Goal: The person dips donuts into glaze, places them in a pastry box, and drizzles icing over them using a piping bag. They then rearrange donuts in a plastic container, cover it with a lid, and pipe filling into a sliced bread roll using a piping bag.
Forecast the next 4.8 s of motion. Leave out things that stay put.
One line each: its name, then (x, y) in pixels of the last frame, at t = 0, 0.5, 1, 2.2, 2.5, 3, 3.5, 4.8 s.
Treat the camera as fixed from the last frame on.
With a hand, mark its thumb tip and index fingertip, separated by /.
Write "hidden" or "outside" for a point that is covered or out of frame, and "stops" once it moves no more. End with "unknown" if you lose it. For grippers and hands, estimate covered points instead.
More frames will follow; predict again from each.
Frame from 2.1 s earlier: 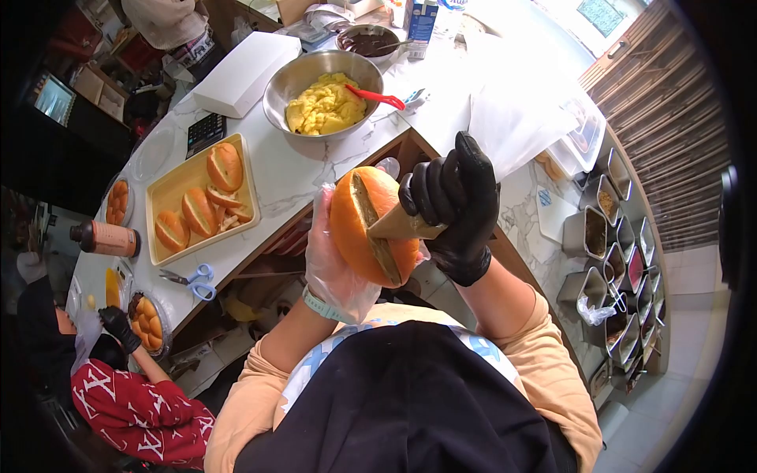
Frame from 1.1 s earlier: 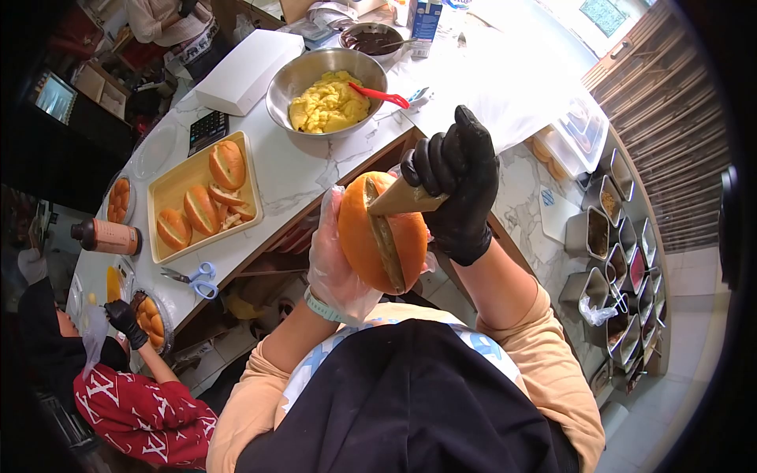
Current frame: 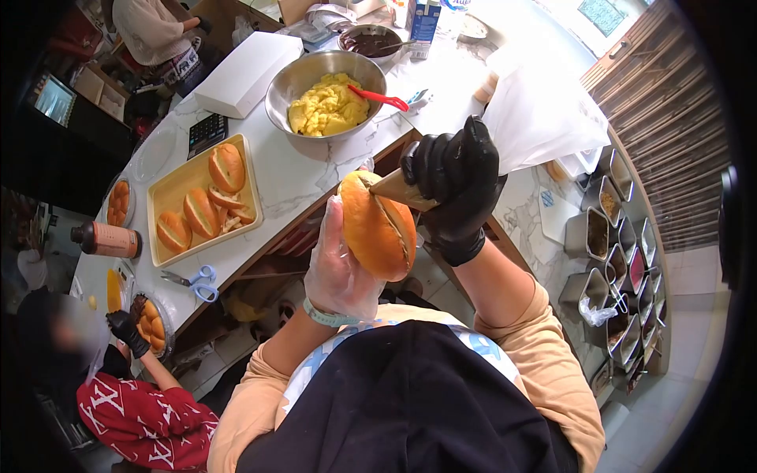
piping bag with tan filling: (459, 163) (450, 176) (453, 178) (469, 200) (477, 179) (481, 171) (483, 209) (490, 224)
left hand: (332, 199)/(373, 176) (328, 195)/(360, 173) (326, 191)/(365, 170) (340, 181)/(382, 182) (352, 183)/(391, 186) (359, 186)/(396, 187) (356, 181)/(395, 182) (364, 169)/(407, 179)
right hand: (477, 121)/(463, 174) (449, 140)/(445, 176) (453, 142)/(449, 180) (466, 158)/(464, 198) (484, 135)/(479, 179) (496, 128)/(488, 176) (499, 167)/(487, 216) (494, 182)/(488, 226)

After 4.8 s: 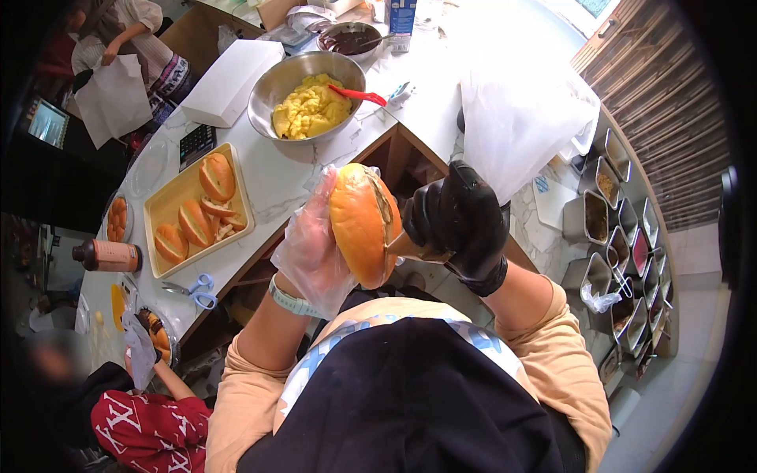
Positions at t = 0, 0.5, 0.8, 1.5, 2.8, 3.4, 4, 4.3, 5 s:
piping bag with tan filling: (459, 215) (455, 223) (459, 200) (450, 190) (443, 167) (467, 148) (442, 162) (441, 140) (443, 116)
left hand: (333, 169)/(377, 175) (331, 170)/(373, 174) (333, 169)/(379, 173) (329, 169)/(373, 171) (331, 168)/(372, 167) (333, 177)/(391, 170) (330, 178)/(386, 169) (332, 178)/(390, 173) (336, 178)/(396, 174)
right hand: (460, 170)/(457, 217) (450, 174)/(461, 227) (461, 147)/(464, 203) (438, 140)/(447, 193) (430, 118)/(435, 157) (472, 92)/(473, 145) (443, 108)/(446, 162) (444, 89)/(446, 139) (444, 70)/(444, 111)

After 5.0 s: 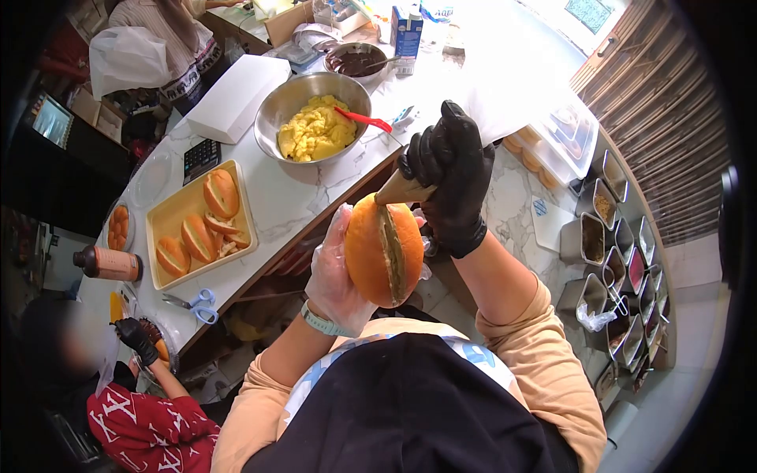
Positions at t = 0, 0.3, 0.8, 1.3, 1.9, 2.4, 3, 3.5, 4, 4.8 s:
slit golden bread roll: (383, 250) (381, 250) (377, 251) (373, 249) (367, 244) (355, 236) (355, 236) (354, 236) (355, 237) (357, 243)
piping bag with tan filling: (450, 154) (460, 154) (456, 164) (449, 198) (448, 214) (459, 245) (457, 247) (459, 256) (452, 253) (449, 224)
left hand: (345, 207)/(402, 205) (343, 207)/(398, 204) (337, 209)/(393, 204) (331, 207)/(382, 198) (323, 206)/(375, 191) (314, 209)/(364, 189) (314, 210)/(363, 190) stops
right hand: (452, 108)/(451, 149) (476, 108)/(471, 154) (466, 114)/(463, 163) (458, 148)/(457, 197) (460, 166)/(454, 221) (478, 200)/(469, 254) (476, 205)/(468, 262) (474, 212)/(463, 268) (473, 210)/(457, 264) (457, 186)/(453, 234)

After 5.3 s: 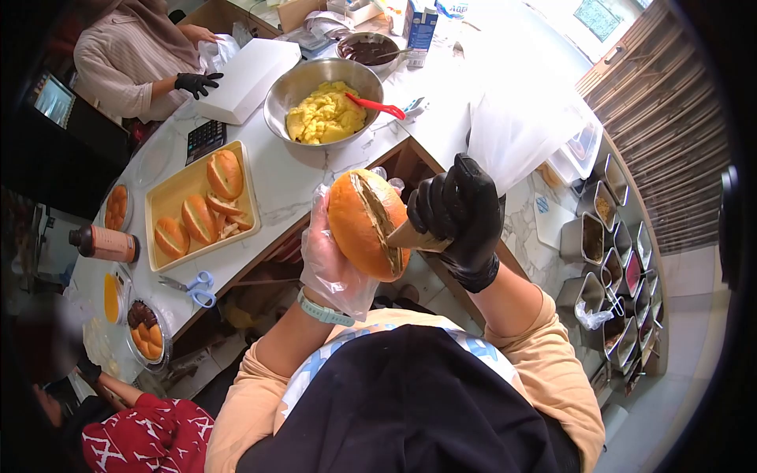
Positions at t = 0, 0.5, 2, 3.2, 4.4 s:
slit golden bread roll: (369, 226) (378, 231) (366, 234) (322, 246) (178, 234)
piping bag with tan filling: (459, 201) (458, 175) (445, 173) (400, 155) (457, 127)
left hand: (322, 192)/(372, 177) (338, 192)/(388, 182) (326, 198)/(375, 185) (280, 214)/(329, 191) (151, 243)/(165, 218)
right hand: (463, 157)/(462, 203) (470, 126)/(467, 180) (459, 125)/(458, 180) (413, 107)/(431, 141) (478, 118)/(481, 125)

